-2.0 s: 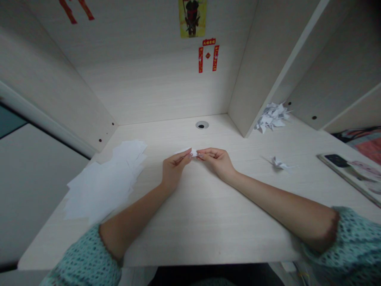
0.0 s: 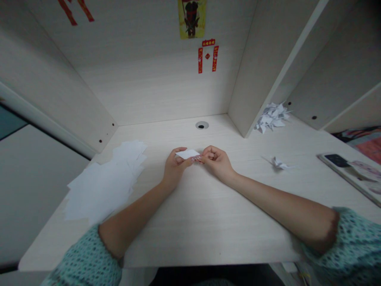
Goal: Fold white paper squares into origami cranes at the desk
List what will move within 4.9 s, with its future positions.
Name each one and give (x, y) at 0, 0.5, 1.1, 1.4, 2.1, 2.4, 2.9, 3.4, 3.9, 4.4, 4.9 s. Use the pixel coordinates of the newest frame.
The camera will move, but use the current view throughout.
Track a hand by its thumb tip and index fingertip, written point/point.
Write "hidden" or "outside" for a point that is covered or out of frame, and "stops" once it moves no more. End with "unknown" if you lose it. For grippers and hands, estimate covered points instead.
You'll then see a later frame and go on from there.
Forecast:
partly folded white paper crane: (189, 154) (190, 153) (187, 152) (188, 152) (194, 159) (193, 161) (195, 154) (196, 157) (196, 158) (195, 153) (196, 153)
left hand: (194, 158)/(186, 150) (192, 157)/(187, 148) (188, 154)/(180, 149) (188, 154)/(179, 148) (195, 161)/(187, 147) (193, 158)/(189, 149) (196, 161)/(195, 152) (194, 159)/(194, 156) (193, 159)/(192, 157) (191, 158)/(190, 155) (194, 159)/(192, 153)
right hand: (198, 157)/(203, 158) (198, 159)/(201, 155) (197, 159)/(198, 154) (198, 157)/(205, 154) (197, 158)/(200, 156) (196, 162)/(194, 157) (198, 158)/(196, 149) (198, 160)/(196, 154) (197, 161)/(194, 156) (201, 154)/(201, 153) (200, 155)/(199, 154)

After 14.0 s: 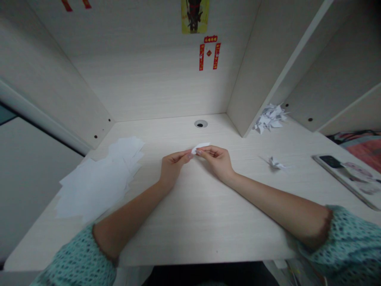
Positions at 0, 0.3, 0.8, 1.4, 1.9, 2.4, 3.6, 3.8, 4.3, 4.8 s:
left hand: (192, 156)/(191, 151) (192, 156)/(191, 150) (192, 155)/(191, 150) (191, 155)/(190, 149) (193, 156)/(193, 152) (196, 157)/(195, 157) (199, 160)/(198, 164) stops
right hand: (198, 152)/(198, 151) (198, 152)/(198, 151) (198, 152)/(198, 150) (198, 153)/(198, 150) (199, 152)/(199, 151) (198, 153)/(210, 153) unknown

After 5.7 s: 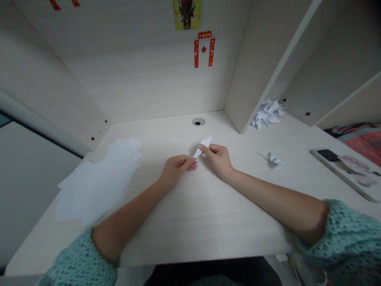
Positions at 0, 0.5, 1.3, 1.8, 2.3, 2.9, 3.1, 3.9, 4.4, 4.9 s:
partly folded white paper crane: (201, 148) (199, 148) (197, 150) (191, 149) (187, 151) stops
left hand: (195, 159)/(196, 164) (193, 158)/(194, 158) (195, 161)/(193, 163) (191, 156)/(192, 156) (193, 157)/(194, 157) (191, 155)/(193, 160) (190, 155)/(193, 160) (191, 156)/(195, 157) stops
right hand: (201, 145)/(202, 153) (196, 150)/(196, 156) (194, 155)/(196, 159) (195, 153)/(194, 152) (195, 155)/(189, 149) (195, 157)/(188, 152) (195, 158)/(188, 153) (195, 157)/(190, 153) (193, 159)/(188, 151) (193, 156)/(191, 153)

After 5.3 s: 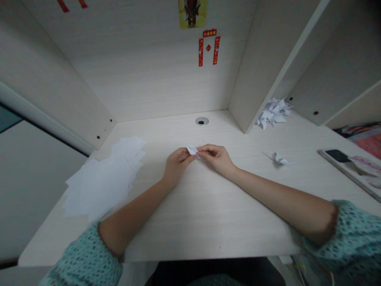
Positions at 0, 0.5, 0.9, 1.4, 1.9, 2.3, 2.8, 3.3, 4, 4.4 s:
left hand: (197, 156)/(196, 153) (195, 155)/(193, 154) (194, 154)/(193, 154) (194, 154)/(194, 158) (193, 153)/(191, 161) (194, 154)/(193, 161) (193, 152)/(192, 161) (190, 150)/(190, 159) (188, 148)/(189, 156) (188, 149)/(188, 156)
right hand: (197, 154)/(196, 152) (196, 155)/(196, 152) (196, 155)/(196, 156) (195, 156)/(194, 157) (194, 158)/(195, 160) (194, 158)/(197, 164) (193, 159)/(195, 166) (192, 161)/(195, 168) stops

